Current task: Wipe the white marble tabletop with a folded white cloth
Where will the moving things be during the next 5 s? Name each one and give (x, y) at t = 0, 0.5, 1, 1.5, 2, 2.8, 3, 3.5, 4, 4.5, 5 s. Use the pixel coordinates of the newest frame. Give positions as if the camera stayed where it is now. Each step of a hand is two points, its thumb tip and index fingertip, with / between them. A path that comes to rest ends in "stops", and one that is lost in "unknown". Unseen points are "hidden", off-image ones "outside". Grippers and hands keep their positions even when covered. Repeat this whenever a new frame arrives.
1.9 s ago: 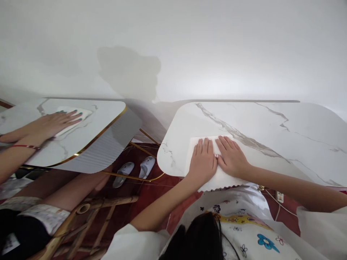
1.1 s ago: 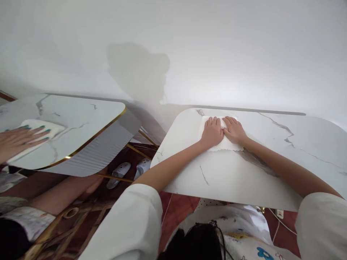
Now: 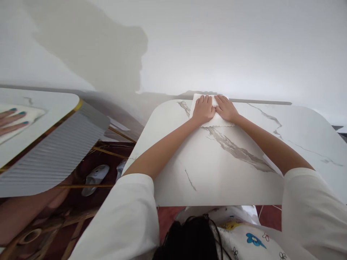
folded white cloth: (214, 110) (227, 137) (234, 168) (236, 172) (237, 134) (238, 110) (237, 110) (247, 125) (255, 152) (263, 172) (264, 169)
left hand: (212, 107)/(212, 99) (225, 132)/(224, 120) (233, 161)/(229, 145) (236, 164)/(232, 146) (238, 128)/(236, 119) (240, 105)/(237, 100) (240, 106)/(238, 100) (248, 119)/(245, 109) (257, 145)/(253, 130) (263, 167)/(261, 148) (263, 163)/(261, 145)
right hand: (215, 106)/(214, 97) (229, 132)/(226, 119) (236, 160)/(233, 143) (240, 161)/(236, 146) (241, 126)/(237, 117) (241, 103)/(237, 99) (242, 104)/(237, 99) (250, 116)/(244, 109) (261, 143)/(256, 131) (267, 163)/(261, 147) (268, 159)/(261, 144)

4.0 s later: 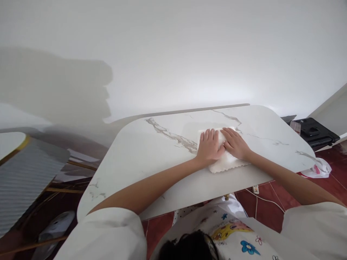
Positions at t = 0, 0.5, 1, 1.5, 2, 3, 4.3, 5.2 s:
folded white cloth: (222, 150) (229, 166) (230, 163) (224, 130) (221, 117) (239, 148) (248, 129) (242, 113)
left hand: (222, 144)/(217, 132) (228, 161)/(225, 145) (229, 158)/(225, 143) (224, 124)/(221, 118) (223, 110)/(220, 107) (240, 142)/(236, 131) (249, 123)/(245, 116) (244, 109)/(243, 103)
right hand: (225, 141)/(220, 131) (231, 157)/(225, 144) (231, 154)/(225, 142) (225, 123)/(219, 116) (223, 110)/(219, 106) (241, 140)/(236, 130) (248, 122)/(243, 115) (245, 108)/(241, 103)

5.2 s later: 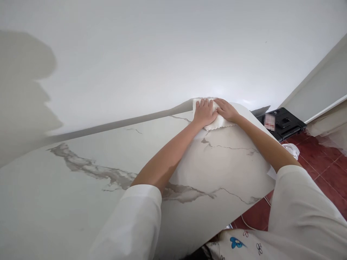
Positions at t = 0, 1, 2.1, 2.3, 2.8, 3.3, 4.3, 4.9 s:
folded white cloth: (214, 114) (250, 169) (234, 118) (233, 114) (232, 113) (253, 136) (255, 164) (226, 124)
left hand: (215, 110)/(213, 101) (253, 165)/(247, 147) (237, 113)/(233, 106) (236, 109)/(232, 102) (237, 108)/(232, 101) (258, 131)/(252, 120) (258, 159)/(254, 142) (229, 118)/(227, 110)
right hand: (216, 108)/(212, 101) (254, 161)/(247, 145) (236, 111)/(232, 104) (235, 107)/(231, 101) (236, 106)/(232, 100) (256, 128)/(252, 118) (258, 153)/(252, 140) (230, 116)/(225, 109)

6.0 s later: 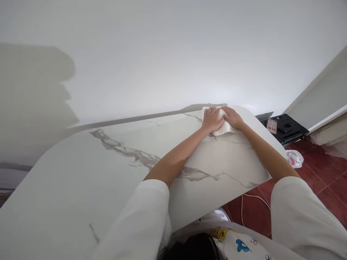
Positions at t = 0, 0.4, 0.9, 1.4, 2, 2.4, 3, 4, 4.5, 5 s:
folded white cloth: (221, 121) (224, 134) (236, 162) (235, 175) (212, 130) (206, 117) (205, 117) (220, 177) (207, 183) (190, 141)
left hand: (223, 117)/(221, 110) (226, 129)/(223, 120) (237, 157)/(231, 142) (235, 173)/(234, 154) (208, 124)/(210, 118) (203, 108)/(205, 107) (204, 110)/(204, 108) (219, 172)/(217, 155) (205, 177)/(205, 159) (186, 136)/(186, 126)
right hand: (224, 115)/(221, 109) (226, 126)/(222, 118) (237, 151)/(230, 139) (236, 166)/(229, 149) (213, 124)/(209, 116) (207, 111)/(205, 105) (207, 111)/(205, 107) (222, 170)/(219, 153) (208, 176)/(204, 158) (190, 134)/(187, 125)

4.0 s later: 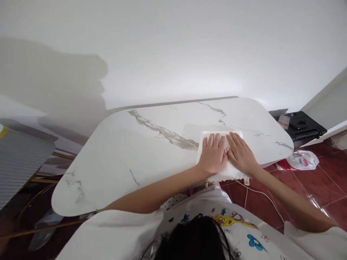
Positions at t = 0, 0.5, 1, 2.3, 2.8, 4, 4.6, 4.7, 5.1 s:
folded white cloth: (224, 155) (213, 158) (201, 125) (183, 120) (183, 148) (162, 134) (147, 117) (146, 118) (146, 121)
left hand: (225, 150)/(224, 137) (212, 153)/(213, 139) (198, 120)/(199, 112) (180, 117)/(181, 108) (180, 144)/(180, 131) (156, 129)/(157, 119) (143, 113)/(145, 105) (141, 113)/(142, 105) (141, 116)/(142, 107)
right hand: (227, 149)/(226, 136) (215, 152)/(212, 138) (202, 119)/(200, 111) (184, 115)/(183, 107) (184, 141)/(184, 129) (160, 126)/(159, 118) (148, 110)/(145, 105) (146, 110)/(143, 105) (145, 113)/(143, 107)

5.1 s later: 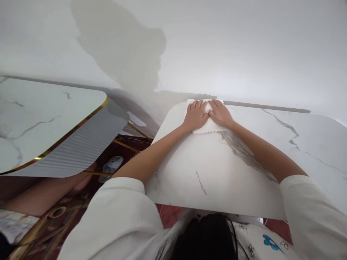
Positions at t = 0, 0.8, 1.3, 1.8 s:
folded white cloth: (208, 117) (208, 172) (195, 152) (194, 119)
left hand: (207, 112)/(207, 102) (204, 167)/(205, 148) (193, 149)/(194, 133) (192, 115)/(194, 105)
right hand: (210, 110)/(207, 102) (209, 164)/(207, 146) (198, 145)/(195, 132) (197, 113)/(194, 105)

